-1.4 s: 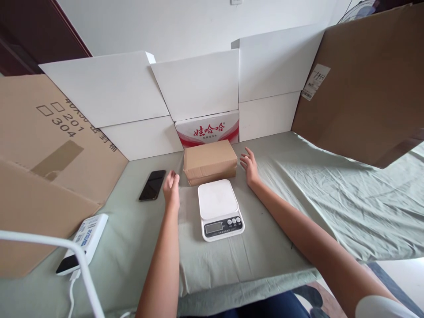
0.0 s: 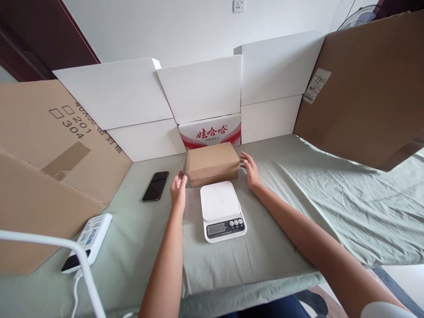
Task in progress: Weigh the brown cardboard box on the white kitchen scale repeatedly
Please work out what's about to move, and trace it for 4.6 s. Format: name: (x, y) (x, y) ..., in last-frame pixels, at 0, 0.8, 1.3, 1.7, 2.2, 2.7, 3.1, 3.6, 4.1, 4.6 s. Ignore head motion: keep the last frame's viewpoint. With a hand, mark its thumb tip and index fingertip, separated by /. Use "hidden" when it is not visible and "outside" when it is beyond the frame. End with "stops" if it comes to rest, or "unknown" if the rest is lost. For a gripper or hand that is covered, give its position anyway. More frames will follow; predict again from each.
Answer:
small brown cardboard box: (213, 164) (218, 173) (219, 185) (219, 186) (213, 167) (209, 161) stops
left hand: (186, 175)/(182, 170) (194, 200)/(192, 195) (196, 213)/(192, 204) (174, 227)/(167, 211) (193, 195)/(189, 186) (188, 182)/(185, 173) (165, 183)/(151, 175) (180, 180)/(171, 171) (193, 182)/(190, 172) (190, 187)/(187, 176)
right hand: (245, 160)/(240, 153) (248, 187)/(252, 164) (253, 197)/(252, 174) (274, 197)/(274, 176) (246, 182)/(248, 158) (233, 163)/(235, 154) (266, 154)/(266, 151) (239, 160)/(234, 156) (229, 169)/(231, 153) (235, 174)/(238, 157)

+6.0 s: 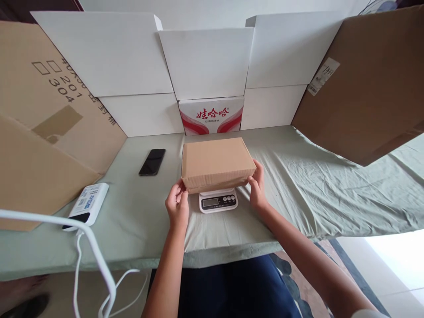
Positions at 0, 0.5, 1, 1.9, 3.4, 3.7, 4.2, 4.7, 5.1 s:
small brown cardboard box: (217, 165) (216, 154) (208, 142) (209, 143) (216, 164) stops
left hand: (187, 189)/(185, 178) (187, 180)/(182, 165) (189, 163)/(186, 149) (189, 163)/(190, 150) (191, 197)/(187, 179) (191, 196)/(186, 179) (190, 194)/(182, 178) (186, 199)/(179, 179) (189, 199)/(183, 179)
right hand: (249, 176)/(250, 161) (245, 164)/(249, 145) (229, 145)/(231, 136) (232, 146)/(231, 137) (246, 182)/(249, 161) (247, 180)/(249, 160) (251, 177)/(250, 160) stops

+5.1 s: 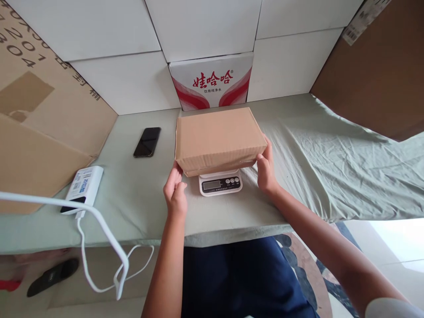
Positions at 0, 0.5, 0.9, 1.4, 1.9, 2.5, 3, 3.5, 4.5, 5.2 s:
small brown cardboard box: (219, 141) (211, 102) (212, 115) (213, 116) (212, 117) (213, 117) (212, 114) (220, 137) (220, 143) (219, 144)
right hand: (258, 155)/(257, 134) (245, 115)/(246, 92) (240, 118)/(242, 104) (238, 118)/(241, 105) (239, 119)/(241, 106) (238, 120)/(238, 108) (239, 122)/(242, 106) (255, 155)/(261, 131) (270, 150)/(272, 130) (267, 150)/(258, 133)

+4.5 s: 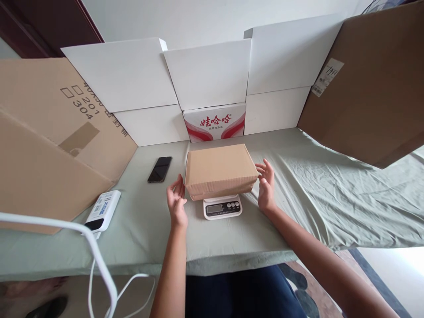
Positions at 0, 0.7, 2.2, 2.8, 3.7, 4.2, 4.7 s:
small brown cardboard box: (221, 171) (220, 172) (214, 149) (216, 152) (215, 156) (221, 173) (220, 172)
left hand: (186, 200)/(180, 183) (189, 200)/(185, 183) (194, 168)/(189, 156) (181, 164)/(178, 157) (192, 182)/(185, 167) (195, 203)/(188, 185) (191, 201)/(187, 184)
right hand: (262, 178)/(263, 161) (259, 178)/(252, 163) (234, 153)/(236, 142) (245, 150)/(247, 143) (244, 171)/(245, 153) (251, 186)/(250, 167) (254, 185)/(254, 166)

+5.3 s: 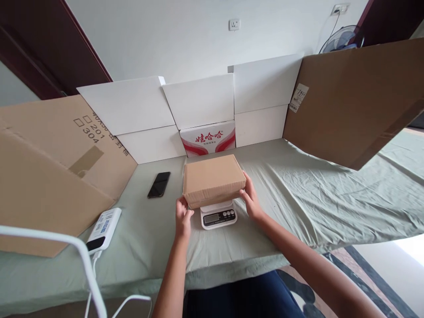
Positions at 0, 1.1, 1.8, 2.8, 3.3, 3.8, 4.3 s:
small brown cardboard box: (213, 181) (210, 165) (210, 164) (215, 183) (215, 182) (206, 160) (209, 165)
left hand: (192, 209)/(188, 196) (193, 183)/(191, 177) (194, 181)/(192, 176) (196, 207)/(188, 192) (195, 205)/(189, 193) (187, 180)/(185, 173) (178, 179)/(176, 171)
right hand: (240, 188)/(241, 171) (227, 166)/(230, 156) (228, 167)/(230, 156) (237, 189)/(242, 171) (237, 187)/(241, 171) (226, 166)/(229, 153) (241, 162)/(245, 153)

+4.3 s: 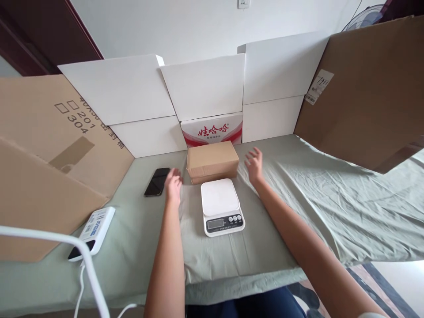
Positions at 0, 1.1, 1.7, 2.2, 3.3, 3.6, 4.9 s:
small brown cardboard box: (212, 163) (215, 159) (219, 182) (218, 183) (210, 157) (211, 159) (223, 170)
left hand: (178, 177)/(176, 168) (191, 184)/(188, 174) (190, 208)/(188, 197) (171, 210)/(168, 199) (192, 178)/(192, 171) (170, 178)/(163, 169) (194, 202)/(190, 192)
right hand: (249, 161)/(253, 150) (241, 173)/(244, 155) (249, 195)/(249, 174) (271, 183)/(274, 170) (232, 161)/(233, 149) (262, 151)/(267, 142) (245, 189)/(255, 164)

